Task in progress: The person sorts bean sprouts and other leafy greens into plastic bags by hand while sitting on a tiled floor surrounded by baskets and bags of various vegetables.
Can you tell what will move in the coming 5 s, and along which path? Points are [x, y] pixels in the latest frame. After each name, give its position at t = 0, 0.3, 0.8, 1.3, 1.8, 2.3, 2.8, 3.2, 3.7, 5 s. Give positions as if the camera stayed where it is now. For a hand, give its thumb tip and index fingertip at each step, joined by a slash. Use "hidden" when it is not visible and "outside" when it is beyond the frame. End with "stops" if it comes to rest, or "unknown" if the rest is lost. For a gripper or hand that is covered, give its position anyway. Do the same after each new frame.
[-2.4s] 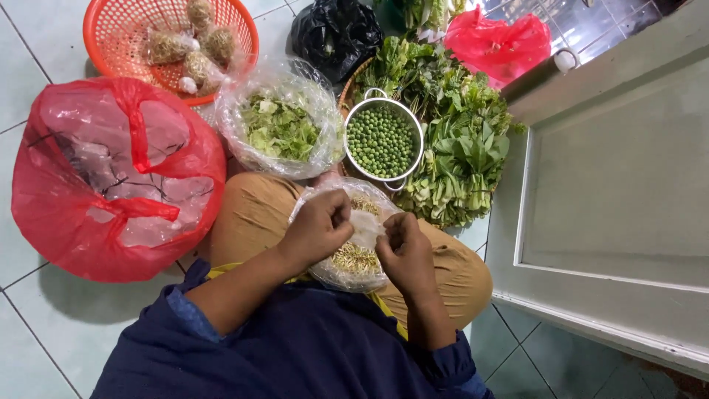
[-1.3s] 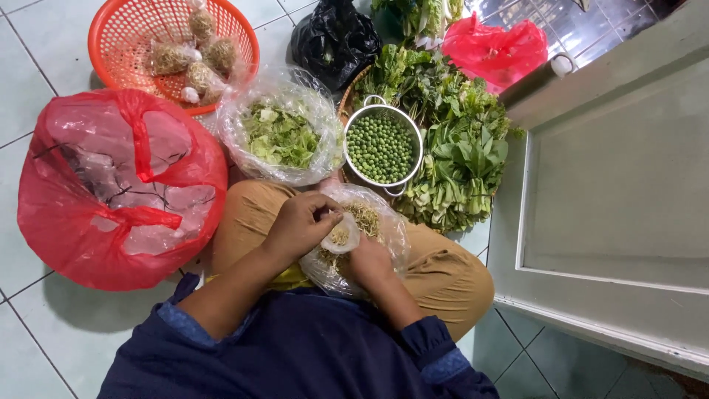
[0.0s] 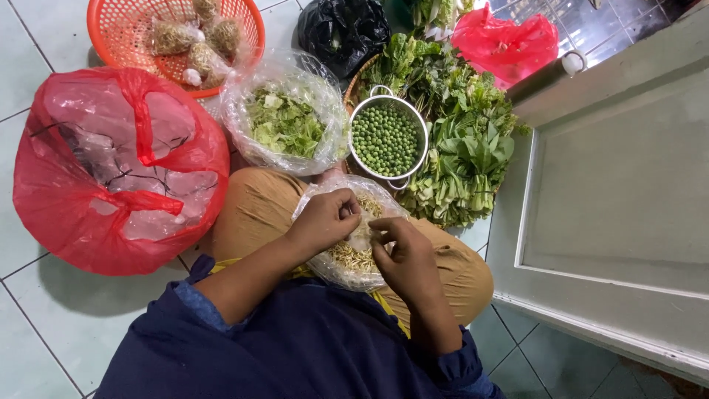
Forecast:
handful of bean sprouts: hidden hidden hidden hidden [387, 245] [373, 230] hidden hidden hidden hidden
left hand: [355, 220]/[354, 216] [349, 215]/[350, 212] [338, 217]/[358, 217] [341, 223]/[342, 221] [353, 220]/[352, 218] [357, 218]/[356, 215] [339, 212]/[339, 208] [352, 227]/[354, 225] [353, 224]/[355, 221] [359, 224]/[360, 222]
right hand: [374, 241]/[368, 226] [377, 233]/[382, 228] [357, 256]/[369, 247] [366, 256]/[370, 249] [398, 256]/[397, 236] [377, 236]/[370, 226] [375, 240]/[376, 226] [367, 237]/[378, 219] [389, 228]/[392, 219] [389, 260]/[392, 239]

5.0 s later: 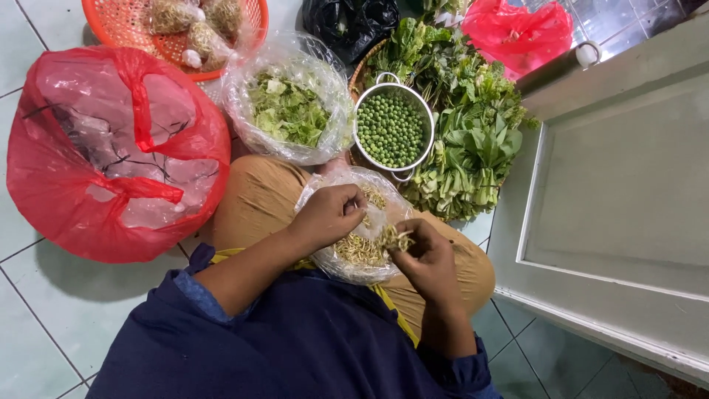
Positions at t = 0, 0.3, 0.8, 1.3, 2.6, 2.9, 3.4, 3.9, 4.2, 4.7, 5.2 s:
small clear plastic bag: [371, 222] [362, 217] [366, 213] [361, 226] [357, 212] [349, 212] [355, 218] [346, 212] [344, 215] [361, 221] [374, 222]
handful of bean sprouts: [393, 238] [368, 223] [371, 221] hidden hidden hidden hidden hidden hidden hidden hidden
left hand: [360, 215]/[360, 213] [354, 213]/[357, 211] [353, 212]/[356, 208] [357, 226]/[359, 219] [358, 206]/[358, 203] [344, 205]/[349, 199] [357, 216]/[358, 204] [347, 206]/[348, 194] [349, 212]/[348, 205] [353, 221]/[358, 208] [370, 241]/[362, 231]
right hand: [390, 252]/[393, 231] [369, 237]/[372, 217] [373, 232]/[373, 213] [357, 230]/[367, 222] [380, 228]/[378, 207] [390, 224]/[383, 206] [363, 225]/[370, 217] [378, 232]/[377, 223] [374, 224]/[365, 217] [376, 222]/[386, 224] [394, 232]/[402, 229]

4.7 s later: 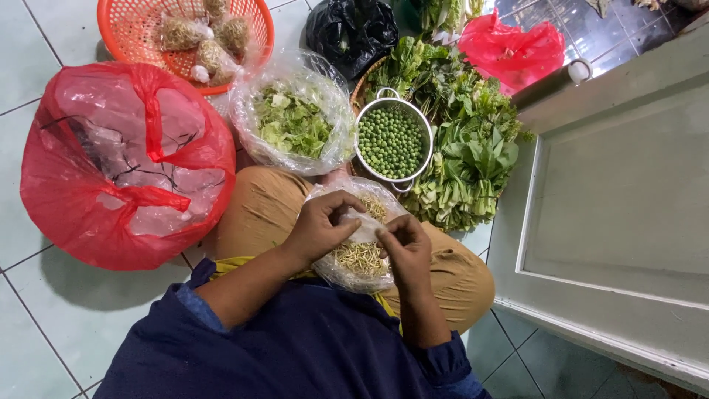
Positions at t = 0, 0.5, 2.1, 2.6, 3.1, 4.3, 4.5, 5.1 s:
small clear plastic bag: [363, 227] [376, 228] [374, 247] [366, 204] [351, 264] [376, 231] [371, 234] [220, 18]
left hand: [355, 227]/[360, 214] [372, 247]/[365, 238] [364, 247]/[366, 238] [361, 191]/[365, 191] [384, 224]/[383, 232] [376, 227]/[374, 225] [381, 236]/[376, 237] [229, 55]/[202, 21]
right hand: [378, 229]/[388, 230] [395, 237]/[404, 234] [384, 259]/[391, 244] [395, 249]/[389, 263] [370, 257]/[377, 260] [376, 232]/[384, 236] [388, 231]/[388, 235] [389, 246]/[388, 239]

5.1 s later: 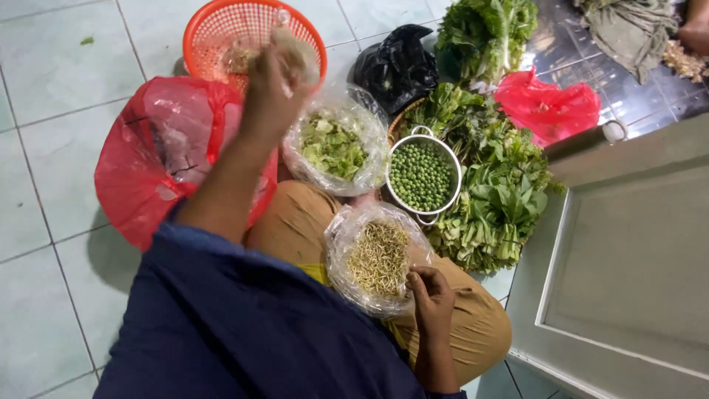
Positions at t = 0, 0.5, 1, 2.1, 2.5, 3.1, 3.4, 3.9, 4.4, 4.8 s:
small clear plastic bag: [294, 53] [269, 33] stops
small clear plastic bag: hidden hidden hidden [380, 266] [439, 258] [428, 243] [393, 248] [432, 256] [428, 207] [395, 211]
left hand: [300, 85]/[285, 55] [201, 146]/[203, 138] [228, 188]/[215, 133] [364, 260]/[374, 262] [141, 93]/[152, 102] [235, 125]/[225, 110] [367, 288]/[376, 256] [356, 262]/[369, 270] [404, 283]/[396, 224] [385, 245]/[385, 245]
right hand: [412, 278]/[412, 271] [395, 278]/[395, 272] [396, 280]/[396, 275] [376, 274]/[379, 265] [443, 268]/[439, 263] [417, 262]/[419, 261] [394, 253]/[401, 254] [488, 253]/[491, 257] [441, 246]/[450, 252] [399, 264]/[402, 255]

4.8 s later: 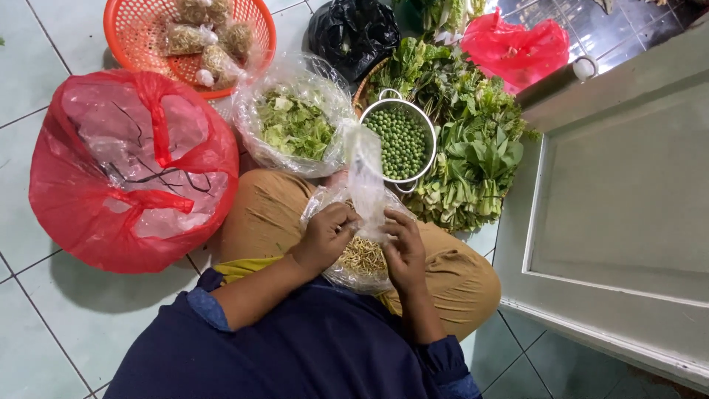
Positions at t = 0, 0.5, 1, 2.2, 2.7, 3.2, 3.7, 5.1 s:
small clear plastic bag: [367, 186] [371, 204] [369, 253] [374, 234] [376, 228] [372, 219] [375, 233] [374, 234]
left hand: [361, 224]/[361, 224] [363, 240]/[362, 248] [363, 240]/[361, 247] [371, 262]/[368, 217] [355, 239]/[368, 214] [360, 229]/[360, 216] [354, 240]/[367, 221] [372, 268]/[390, 223]
right hand: [379, 240]/[380, 230] [387, 243]/[384, 240] [388, 261]/[383, 267] [385, 245]/[389, 253] [380, 246]/[385, 256] [376, 245]/[384, 246] [388, 238]/[394, 241] [389, 255]/[389, 237]

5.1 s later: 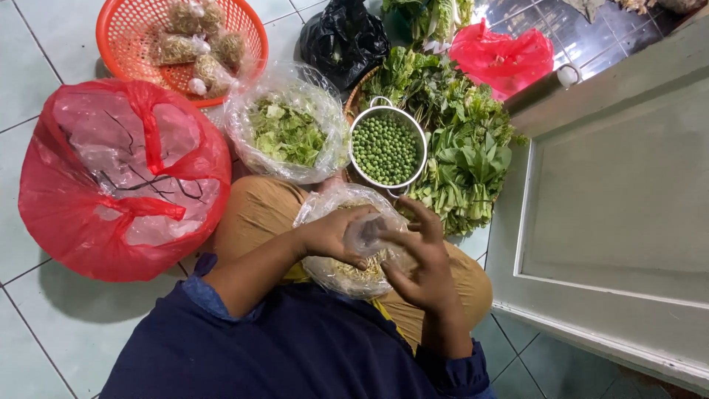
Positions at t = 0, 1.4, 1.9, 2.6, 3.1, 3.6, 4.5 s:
small clear plastic bag: [367, 234] [333, 204] [352, 216] [357, 230] [362, 232] [361, 238] [370, 235]
handful of bean sprouts: hidden hidden [365, 243] [377, 234] [368, 234] [368, 240] hidden
left hand: [365, 267]/[382, 222] [356, 232]/[343, 179] [364, 235]/[350, 196] [372, 253]/[366, 212] [368, 249]/[360, 208] [363, 255]/[361, 210] [349, 233]/[348, 228]
right hand: [381, 253]/[382, 236] [345, 255]/[351, 239] [364, 261]/[367, 247] [380, 245]/[374, 224] [404, 239]/[402, 230] [379, 244]/[384, 248] [386, 240]/[392, 247]

